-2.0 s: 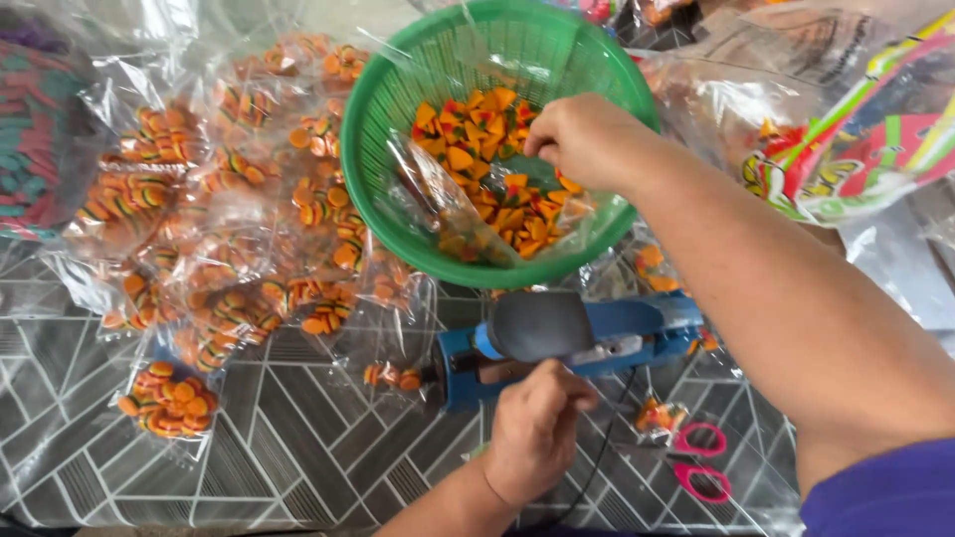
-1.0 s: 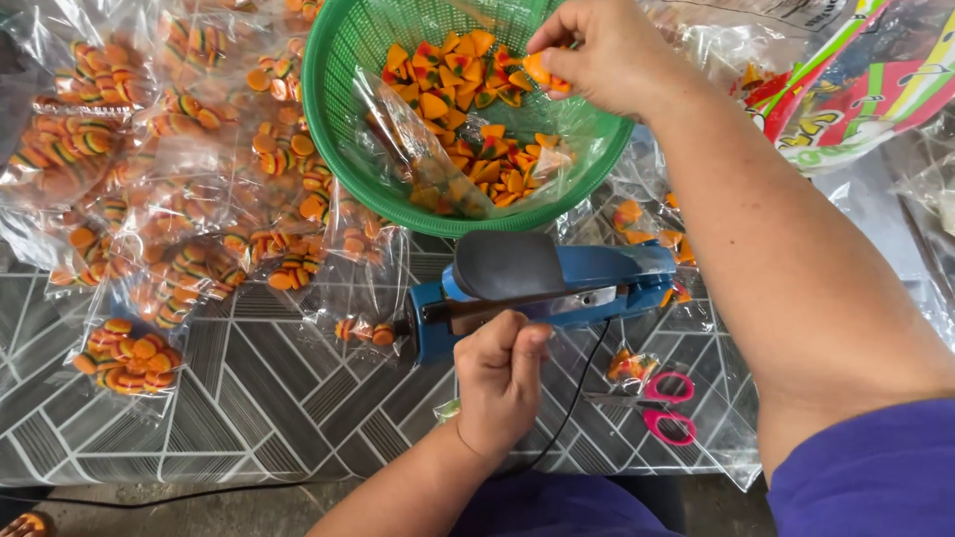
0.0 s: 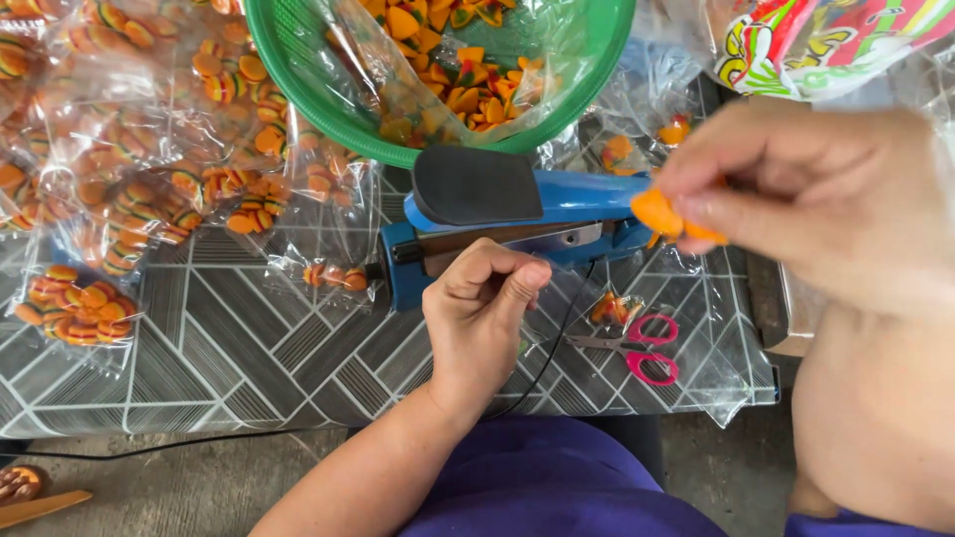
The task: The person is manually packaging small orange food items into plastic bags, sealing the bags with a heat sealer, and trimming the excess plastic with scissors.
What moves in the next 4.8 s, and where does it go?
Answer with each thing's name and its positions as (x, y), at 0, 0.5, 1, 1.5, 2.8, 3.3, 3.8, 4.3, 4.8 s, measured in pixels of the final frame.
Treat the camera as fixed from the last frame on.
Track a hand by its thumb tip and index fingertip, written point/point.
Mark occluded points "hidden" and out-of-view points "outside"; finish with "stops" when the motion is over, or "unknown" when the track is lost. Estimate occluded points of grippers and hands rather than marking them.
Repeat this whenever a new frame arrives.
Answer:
clear plastic sleeve with multicolored gummies: (534, 306) (590, 326) (608, 319) (610, 325) (579, 315) (595, 347) (610, 356) (602, 348) (600, 348)
pair of orange triangular gummies: (671, 219) (642, 301) (622, 304) (639, 323) hidden hidden hidden hidden hidden
left hand: (544, 266)/(540, 283) (597, 280)/(586, 292) (616, 287)/(609, 300) (621, 290)/(589, 316) (566, 299)/(547, 317) (606, 335)/(594, 345) (613, 342)/(591, 367) (606, 336)/(586, 365) (608, 344)/(585, 368)
right hand: (680, 205)/(665, 181) (634, 324)/(623, 283) (615, 313)/(626, 313) (655, 316)/(639, 321) (589, 307)/(592, 256) (623, 319)/(617, 321) (641, 325)/(621, 320) (637, 311)/(636, 291) (624, 313)/(644, 289)

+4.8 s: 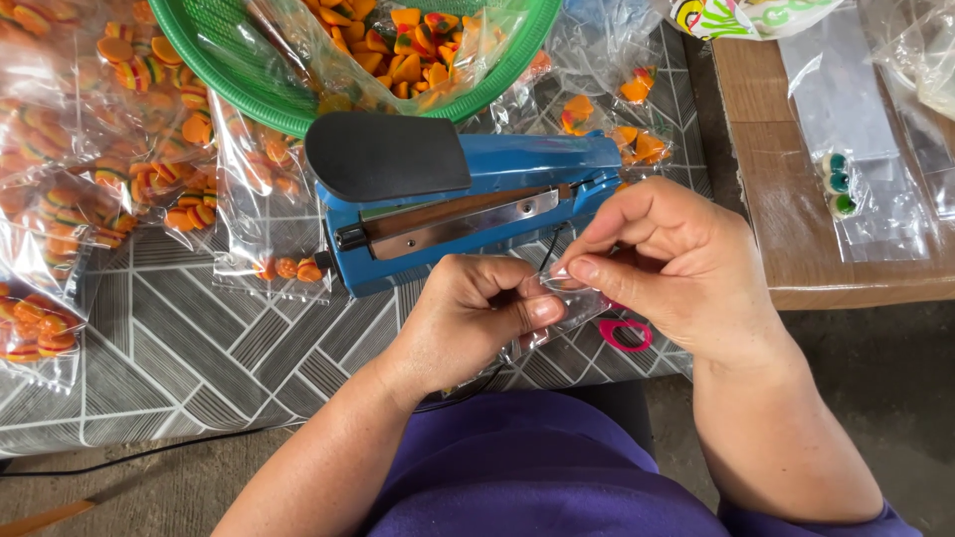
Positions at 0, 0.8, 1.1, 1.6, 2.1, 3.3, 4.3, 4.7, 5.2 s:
clear plastic sleeve with multicolored gummies: (552, 309) (548, 299) (546, 286) (524, 288) (491, 333) (506, 257) (508, 317) (502, 318) (497, 318)
pair of orange triangular gummies: hidden hidden hidden hidden hidden hidden (544, 222) (532, 238) (506, 267)
left hand: (563, 305)/(541, 331) (572, 305)/(554, 318) (564, 310)/(559, 269) (543, 286)/(538, 262) (546, 358)/(556, 310) (510, 277)/(527, 276) (546, 301)/(546, 296) (539, 294)/(540, 292) (534, 300)/(552, 281)
right hand: (574, 271)/(591, 243) (571, 288)/(590, 278) (564, 276)/(569, 264) (545, 299)/(564, 302) (528, 321)/(549, 331) (433, 68)/(404, 55) (584, 219)/(562, 223) (567, 230)/(534, 194) (653, 237)/(491, 247)

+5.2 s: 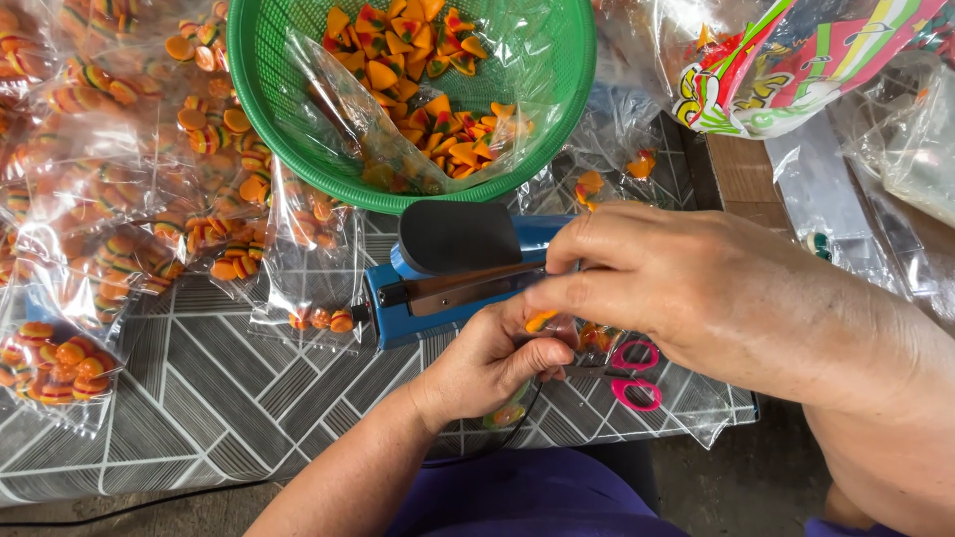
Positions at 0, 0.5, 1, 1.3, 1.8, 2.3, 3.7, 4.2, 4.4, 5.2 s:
clear plastic sleeve with multicolored gummies: (528, 365) (528, 366) (534, 347) (544, 359) (554, 386) (529, 364) (495, 391) (498, 383) (498, 389) (507, 377)
pair of orange triangular gummies: (542, 319) (543, 326) (534, 318) (550, 345) (558, 373) (538, 350) (475, 328) (481, 314) (476, 321) (490, 314)
left hand: (565, 351)/(577, 333) (566, 352)/(580, 340) (536, 339)/(580, 318) (584, 440)/(596, 321) (572, 396)/(578, 361) (555, 362)/(542, 320) (502, 336)/(500, 340) (500, 344)/(501, 353) (496, 344)/(500, 346) (508, 340)/(514, 336)
right hand: (674, 299)/(537, 302) (584, 271)/(534, 310) (565, 345)/(554, 304) (579, 317)/(575, 323) (566, 354)/(567, 346) (564, 326)/(561, 322) (462, 390)/(460, 288) (466, 366)/(485, 267) (472, 344)/(459, 275) (533, 190)/(515, 222)

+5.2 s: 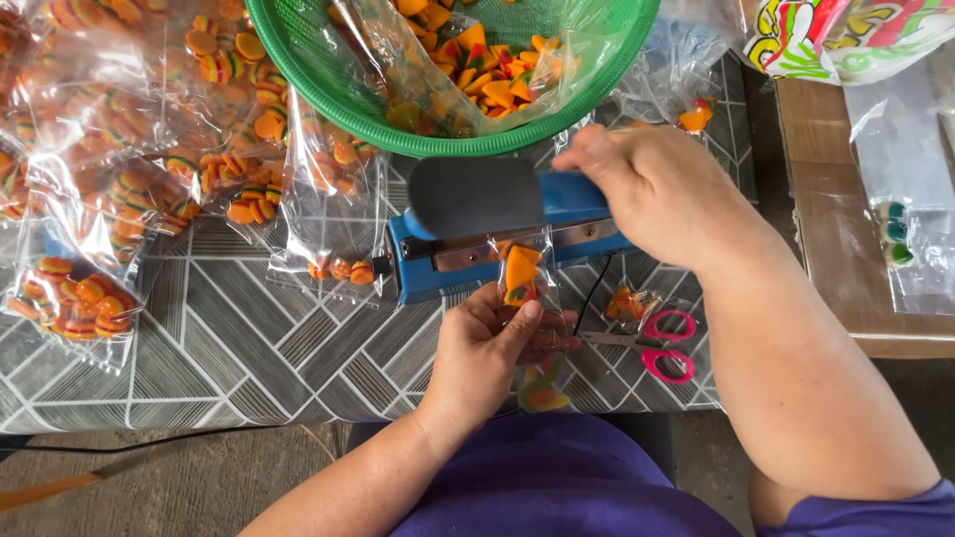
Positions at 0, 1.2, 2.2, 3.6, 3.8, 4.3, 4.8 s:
blue heat sealer: (530, 224) (516, 237) (515, 232) (521, 243) (536, 223) stops
clear plastic sleeve with multicolored gummies: (534, 340) (536, 339) (537, 339) (535, 352) (537, 352) (538, 350) (536, 367)
left hand: (538, 301)/(544, 297) (553, 301)/(555, 299) (573, 300)/(567, 307) (564, 307)/(558, 304) (557, 309)/(558, 301) (553, 309)/(552, 299) (545, 314)/(555, 298)
right hand: (585, 131)/(555, 172) (481, 152)/(556, 224) (488, 150)/(528, 204) (505, 152)/(529, 207) (592, 163)/(569, 158) (585, 293)/(550, 223) (543, 297)/(508, 229)

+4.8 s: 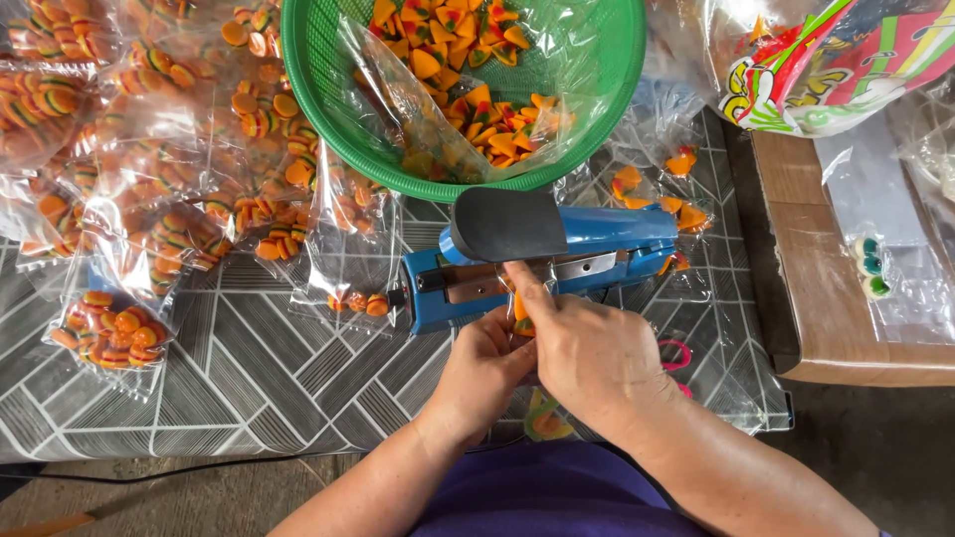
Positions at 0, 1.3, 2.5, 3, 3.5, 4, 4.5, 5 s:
pink-handled scissors: (671, 364) (671, 364) (671, 364) (671, 364) (660, 367) (718, 395) (643, 371) (619, 370)
clear plastic sleeve with multicolored gummies: (540, 391) (546, 369) (555, 388) (551, 393) (551, 390) (553, 392) stops
left hand: (548, 340)/(556, 325) (548, 333)/(547, 317) (559, 413)/(539, 320) stops
right hand: (546, 325)/(513, 262) (581, 307)/(571, 298) (674, 419)/(703, 319) (693, 341)/(693, 349) (681, 381)/(648, 352) (711, 436)/(677, 381) (639, 411)/(605, 375) (625, 412)/(587, 375)

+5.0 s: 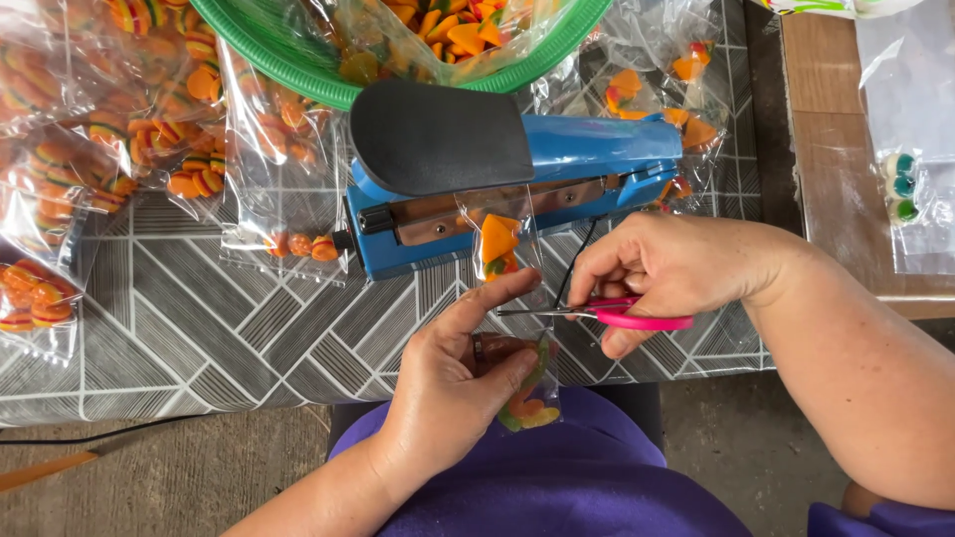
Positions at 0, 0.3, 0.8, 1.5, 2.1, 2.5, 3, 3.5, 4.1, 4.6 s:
pink-handled scissors: (604, 312) (596, 312) (582, 312) (582, 316) (607, 271) (620, 278) (639, 288) hidden hidden hidden
clear plastic sleeve with multicolored gummies: (521, 346) (519, 349) (519, 355) (519, 373) (521, 394) (517, 395) (506, 380) (508, 374) (788, 264) outside
pair of orange triangular gummies: (498, 246) (498, 245) (498, 244) (497, 244) (501, 243) (498, 244) (493, 237) (500, 247) (850, 40) (794, 66)
left hand: (530, 359)/(535, 277) (534, 358)/(538, 278) (535, 356)/(537, 276) (532, 360)/(536, 275) (539, 365)/(538, 270) (532, 361)/(535, 267) (519, 347)/(527, 262) (517, 342)/(532, 268) (805, 199)/(887, 197) (780, 271)/(801, 249)
right hand: (610, 357)/(569, 316) (604, 361)/(563, 321) (587, 361)/(554, 323) (597, 339)/(563, 330) (620, 284)/(632, 266) (537, 202)/(569, 229) (522, 193)/(526, 225) (535, 230)/(533, 220) outside (742, 176)/(778, 173)

